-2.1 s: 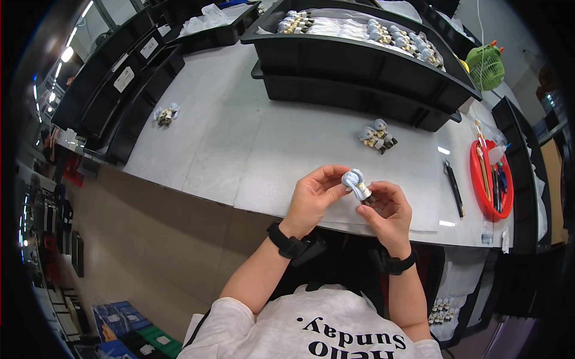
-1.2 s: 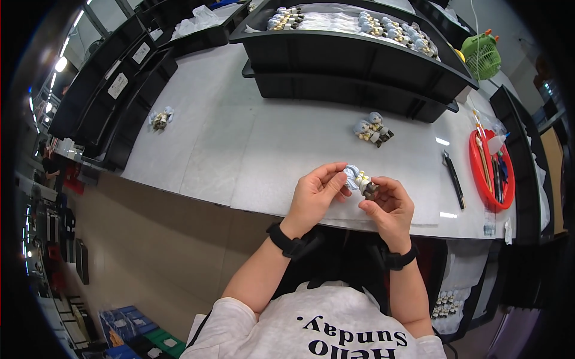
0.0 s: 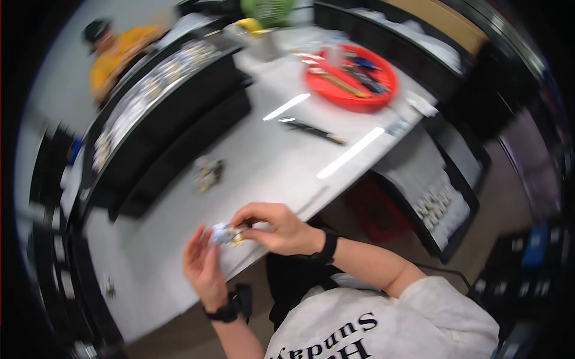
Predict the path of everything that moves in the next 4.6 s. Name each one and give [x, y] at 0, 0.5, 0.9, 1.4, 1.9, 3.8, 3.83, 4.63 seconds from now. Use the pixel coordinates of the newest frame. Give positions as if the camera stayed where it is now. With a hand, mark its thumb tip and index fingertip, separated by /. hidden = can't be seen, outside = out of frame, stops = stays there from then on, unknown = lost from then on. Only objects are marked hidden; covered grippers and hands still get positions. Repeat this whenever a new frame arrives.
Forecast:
blue-haired figurine: [228, 234] [445, 187] [436, 191] hidden hidden hidden hidden hidden
left hand: [213, 250]/[197, 232] [202, 248]/[196, 235] [199, 246]/[194, 234] [208, 240]/[206, 230] [224, 247]/[220, 239] [498, 163]/[501, 151] [500, 156]/[502, 144] [523, 142]/[523, 138]
right hand: [246, 235]/[235, 222] [444, 191]/[448, 185] [435, 193]/[435, 189] [437, 190]/[439, 180] [404, 168]/[404, 158] [442, 332]/[439, 335] [454, 322]/[451, 325] [527, 105]/[526, 106]

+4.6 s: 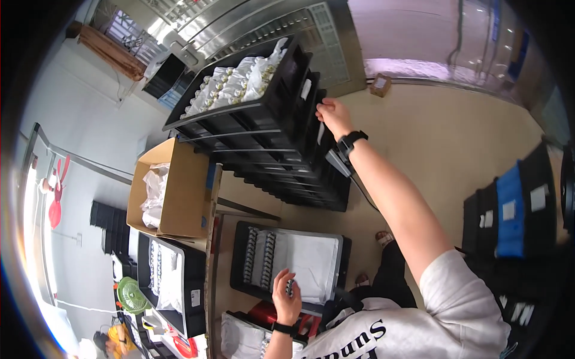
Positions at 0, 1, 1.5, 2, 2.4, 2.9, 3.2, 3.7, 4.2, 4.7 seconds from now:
white paper label: [306, 89] [319, 173] [333, 171] [328, 170] [278, 158] [209, 98] [207, 101] hidden hidden hidden
white paper label: [321, 133] [321, 133] [320, 139] [340, 173] [284, 168] [235, 93] [225, 96] hidden hidden hidden
left hand: [293, 284]/[293, 276] [318, 180]/[319, 181] [330, 187]/[327, 185] [325, 182]/[308, 179] [266, 178]/[247, 170] [228, 87]/[212, 82] [229, 90]/[215, 85] [220, 88]/[205, 85] [218, 85]/[208, 82] [221, 77]/[203, 72]
right hand: [314, 108]/[317, 105] [325, 144]/[322, 132] [319, 142]/[320, 142] [335, 158]/[331, 154] [301, 131]/[301, 114] [317, 154]/[318, 147] [310, 163]/[310, 157] [314, 164]/[308, 152] [323, 170]/[322, 170] [334, 181]/[334, 182]

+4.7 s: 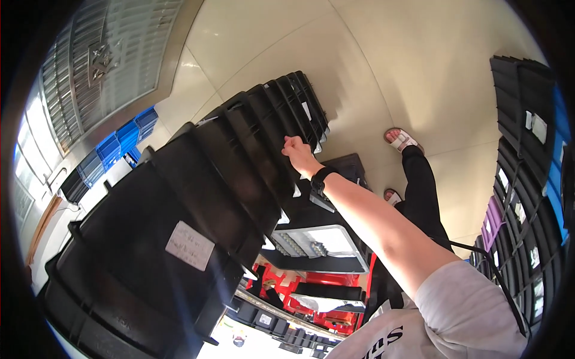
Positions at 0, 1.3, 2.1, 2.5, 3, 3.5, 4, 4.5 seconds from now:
white paper label: hidden hidden hidden hidden hidden [288, 357] [318, 350] [356, 351]
white paper label: hidden hidden hidden hidden hidden outside [319, 355] [356, 355]
white paper label: [306, 110] [306, 110] [309, 116] [335, 120] [402, 122] outside outside [356, 358]
left hand: outside [115, 276]/[106, 275] [105, 251]/[96, 251] [99, 260]/[90, 259] outside outside/[279, 353] [326, 352]/[315, 347] [357, 355]/[354, 347]
right hand: [283, 149]/[285, 146] [317, 102]/[319, 107] [309, 121]/[304, 108] [337, 120]/[339, 118] [402, 117]/[403, 113] outside/[323, 358] [318, 351]/[318, 347] [351, 356]/[342, 349]

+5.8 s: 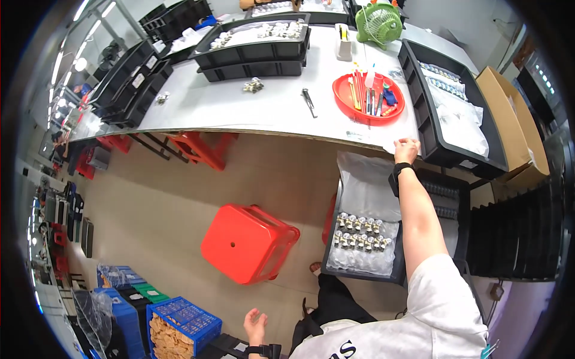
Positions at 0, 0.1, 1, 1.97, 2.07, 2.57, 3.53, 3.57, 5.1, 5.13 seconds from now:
red plastic stool: [245, 243] [245, 243] [245, 243] [245, 243] [245, 243] [255, 245] [274, 248] [273, 248] hidden hidden
left hand: [264, 316]/[256, 310] [263, 308]/[256, 301] [260, 313]/[259, 310] [267, 239]/[262, 238] [265, 224]/[261, 222] [213, 180]/[213, 182] [245, 142]/[244, 144] [245, 142]/[244, 144] [235, 154]/[236, 155] [231, 159]/[232, 160]
right hand: [396, 141]/[401, 140] [395, 145]/[399, 144] [317, 321]/[322, 311] [323, 296]/[322, 296] [318, 287]/[318, 288] [293, 231]/[296, 237] [268, 223]/[273, 230] [268, 223]/[273, 230] [325, 201]/[327, 204] [324, 199]/[326, 202]

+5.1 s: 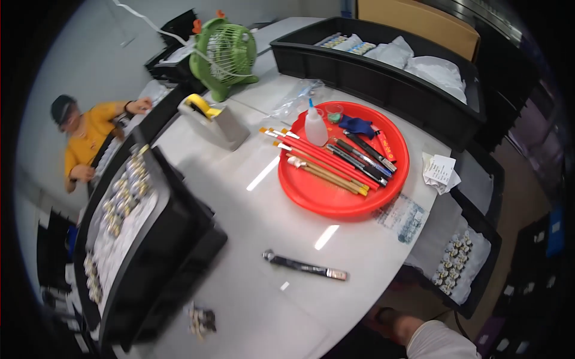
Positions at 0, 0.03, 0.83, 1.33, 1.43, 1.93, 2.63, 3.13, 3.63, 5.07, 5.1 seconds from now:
blue-haired figurine: [199, 323] [199, 323] [199, 323] [203, 317] [203, 316] outside outside outside outside [380, 344] [380, 343]
left hand: [261, 358]/[261, 354] outside outside outside outside outside outside outside outside [376, 354]/[378, 341] [376, 353]/[378, 340]
right hand: [365, 277]/[366, 274] [363, 276]/[364, 274] outside [217, 321]/[208, 309] [218, 322]/[213, 310] outside outside outside outside [381, 352]/[381, 338] [382, 351]/[381, 337]

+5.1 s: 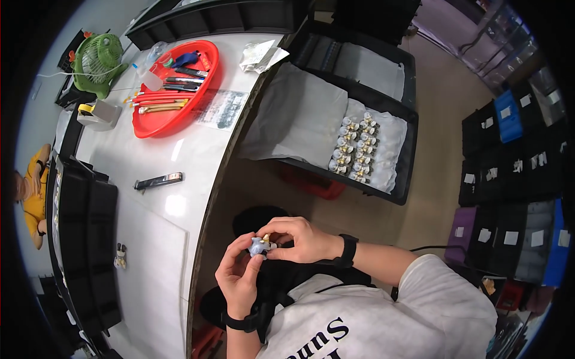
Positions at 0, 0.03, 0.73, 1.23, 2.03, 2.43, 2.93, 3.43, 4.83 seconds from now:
blue-haired figurine: [261, 245] [262, 244] [363, 115] [358, 111] hidden hidden hidden hidden hidden
blue-haired figurine: [120, 257] [120, 257] [120, 257] [120, 257] [120, 257] [121, 257] [126, 259] [152, 284] [182, 280]
left hand: [260, 257]/[252, 240] [260, 256]/[252, 239] [235, 272]/[227, 258] [236, 275]/[228, 263] [216, 287]/[207, 275] [124, 273]/[112, 259] [125, 269]/[120, 258] [147, 301]/[138, 287] [157, 298]/[157, 283]
right hand: [270, 255]/[259, 237] [272, 254]/[260, 236] [362, 119]/[364, 109] [359, 115]/[361, 109] [364, 115]/[360, 109] [335, 115]/[327, 103] [362, 158]/[350, 153] [356, 139]/[347, 133] [181, 289]/[175, 278]

